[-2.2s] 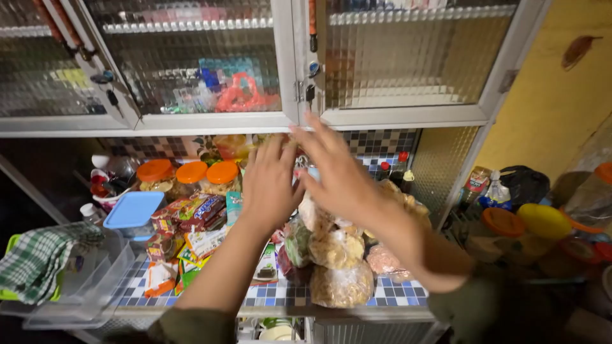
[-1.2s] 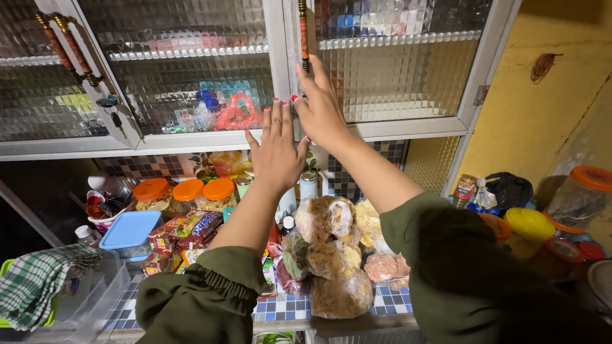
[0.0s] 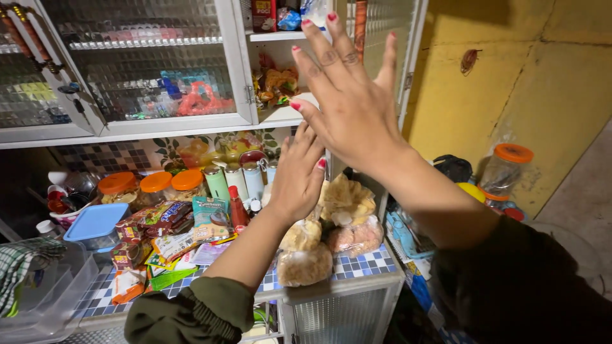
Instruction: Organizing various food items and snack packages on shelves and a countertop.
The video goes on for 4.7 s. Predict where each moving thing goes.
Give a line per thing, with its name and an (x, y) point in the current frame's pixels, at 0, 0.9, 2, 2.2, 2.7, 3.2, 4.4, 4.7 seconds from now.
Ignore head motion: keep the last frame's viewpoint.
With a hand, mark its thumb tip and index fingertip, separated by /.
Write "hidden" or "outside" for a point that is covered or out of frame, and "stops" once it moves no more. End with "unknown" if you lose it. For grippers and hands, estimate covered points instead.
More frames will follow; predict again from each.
aluminium-framed glass cabinet door: (384, 48) (583, 60) (538, 35) (526, 33) (515, 35) (523, 46) (464, 29) (464, 29)
left hand: (322, 165)/(326, 130) (435, 136)/(428, 98) (441, 113)/(433, 80) (442, 112)/(433, 82) (440, 114)/(434, 84) (431, 115)/(423, 85) (312, 138)/(301, 115) (309, 137)/(298, 113)
right hand: (298, 105)/(294, 50) (465, 123)/(498, 69) (456, 99)/(491, 69) (458, 96)/(487, 69) (458, 91)/(485, 68) (465, 95)/(498, 66) (327, 136)/(332, 109) (330, 133)/(338, 104)

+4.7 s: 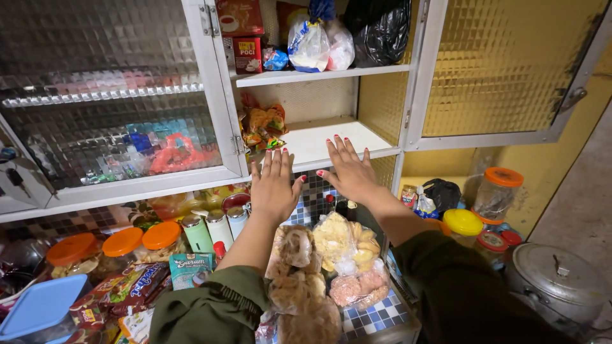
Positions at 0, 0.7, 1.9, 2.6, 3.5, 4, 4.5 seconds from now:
left hand: (300, 178)/(286, 152) (299, 171)/(286, 147) (298, 170)/(286, 145) (298, 168)/(285, 145) (296, 180)/(288, 150) (270, 233)/(264, 200) (222, 294)/(199, 275)
right hand: (322, 172)/(329, 140) (323, 160)/(331, 135) (327, 157)/(333, 136) (327, 158)/(332, 136) (331, 160)/(334, 138) (282, 212)/(276, 193) (239, 279)/(231, 253)

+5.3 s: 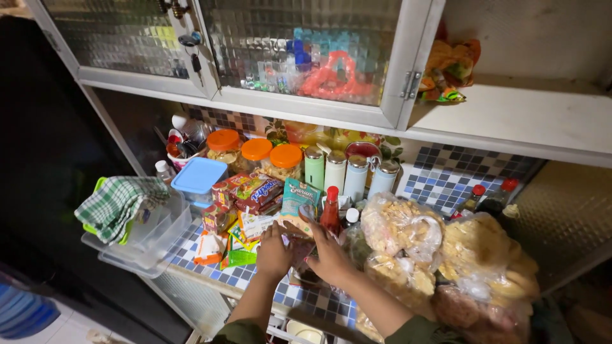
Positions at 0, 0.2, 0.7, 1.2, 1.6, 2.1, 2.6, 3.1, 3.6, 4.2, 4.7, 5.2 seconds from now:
teal salt packet: (299, 205) (299, 205) (299, 199) (295, 200) (292, 185) (391, 208) (467, 229) outside (610, 103) (579, 127) (573, 138) (595, 85)
left hand: (293, 242)/(273, 220) (291, 226)/(274, 210) (291, 217)/(283, 216) (292, 217)/(290, 217) (295, 210)/(285, 205) (396, 261)/(389, 246) (443, 236)/(415, 214) outside/(586, 194) outside (586, 135)/(584, 137) (567, 135)/(530, 126) (546, 88)/(555, 89)
right hand: (307, 258)/(313, 218) (302, 250)/(308, 214) (299, 237)/(309, 211) (302, 229)/(307, 207) (301, 213)/(308, 196) (387, 218)/(389, 203) (483, 242)/(474, 225) (611, 219)/outside outside outside outside outside

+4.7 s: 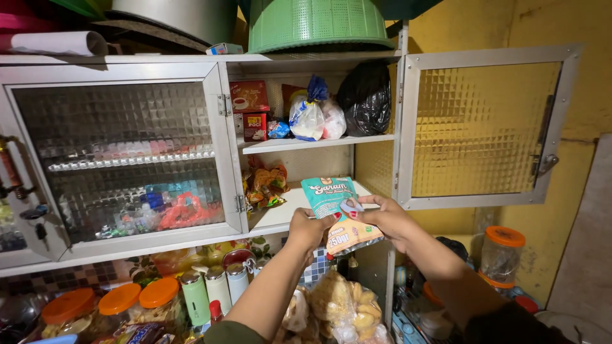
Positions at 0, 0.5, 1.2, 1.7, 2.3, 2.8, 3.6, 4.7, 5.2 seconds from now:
teal salt packet: (339, 214) (342, 186) (338, 179) (345, 177) (349, 172) (340, 167) (349, 171) stops
left hand: (334, 214)/(320, 214) (323, 191)/(329, 190) (328, 178)/(330, 176) (337, 171)/(331, 166) (336, 180)/(331, 177) (342, 177)/(341, 176) (349, 196)/(330, 181) (276, 314)/(260, 279) outside
right hand: (355, 215)/(356, 202) (352, 192)/(361, 177) (344, 179)/(348, 176) (349, 174)/(351, 169) (352, 165)/(358, 166) (344, 171)/(348, 160) (359, 187)/(368, 169) (285, 301)/(282, 260) outside

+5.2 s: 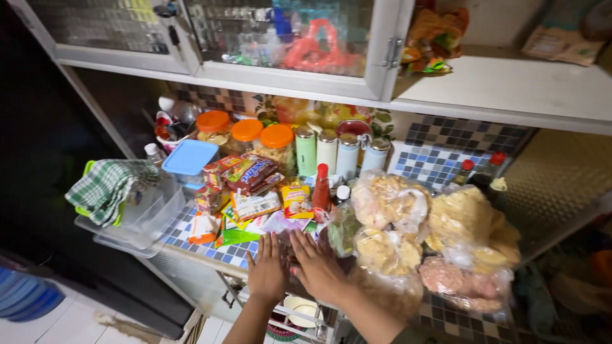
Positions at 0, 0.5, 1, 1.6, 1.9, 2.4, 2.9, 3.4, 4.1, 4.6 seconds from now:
red Teh Poci tea box: (220, 170) (220, 170) (220, 170) (220, 170) (220, 170) (220, 170) (223, 159) (228, 159) (213, 142) (266, 143)
left hand: (287, 259)/(272, 233) (284, 285)/(267, 260) (285, 287)/(267, 258) (284, 288)/(267, 260) (270, 261)/(262, 247) (222, 193)/(205, 181) (223, 171)/(207, 160) (221, 172)/(208, 159) (207, 148)/(184, 134) (220, 137)/(212, 138)
right hand: (293, 267)/(293, 232) (298, 302)/(299, 266) (297, 299)/(298, 264) (296, 300)/(298, 264) (294, 291)/(295, 262) (254, 217)/(249, 192) (253, 191)/(247, 159) (255, 188)/(251, 157) (255, 172)/(252, 135) (297, 160)/(289, 107)

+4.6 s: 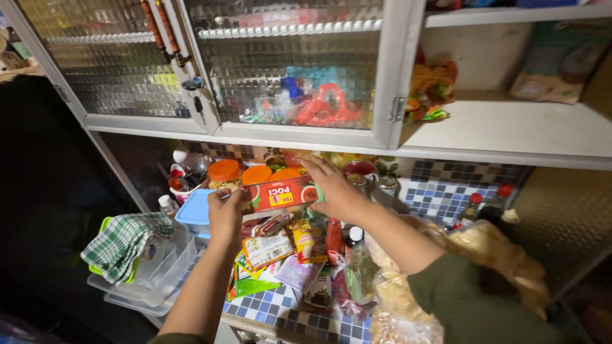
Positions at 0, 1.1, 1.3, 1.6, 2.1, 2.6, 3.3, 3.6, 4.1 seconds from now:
red Teh Poci tea box: (283, 192) (537, 151) (568, 114) outside outside outside outside outside outside
left hand: (239, 189)/(231, 189) (463, 130)/(462, 141) (484, 92)/(478, 95) (528, 22)/(509, 32) (535, 13)/outside outside outside outside outside
right hand: (313, 208)/(304, 159) outside/(607, 121) outside outside outside outside outside outside outside

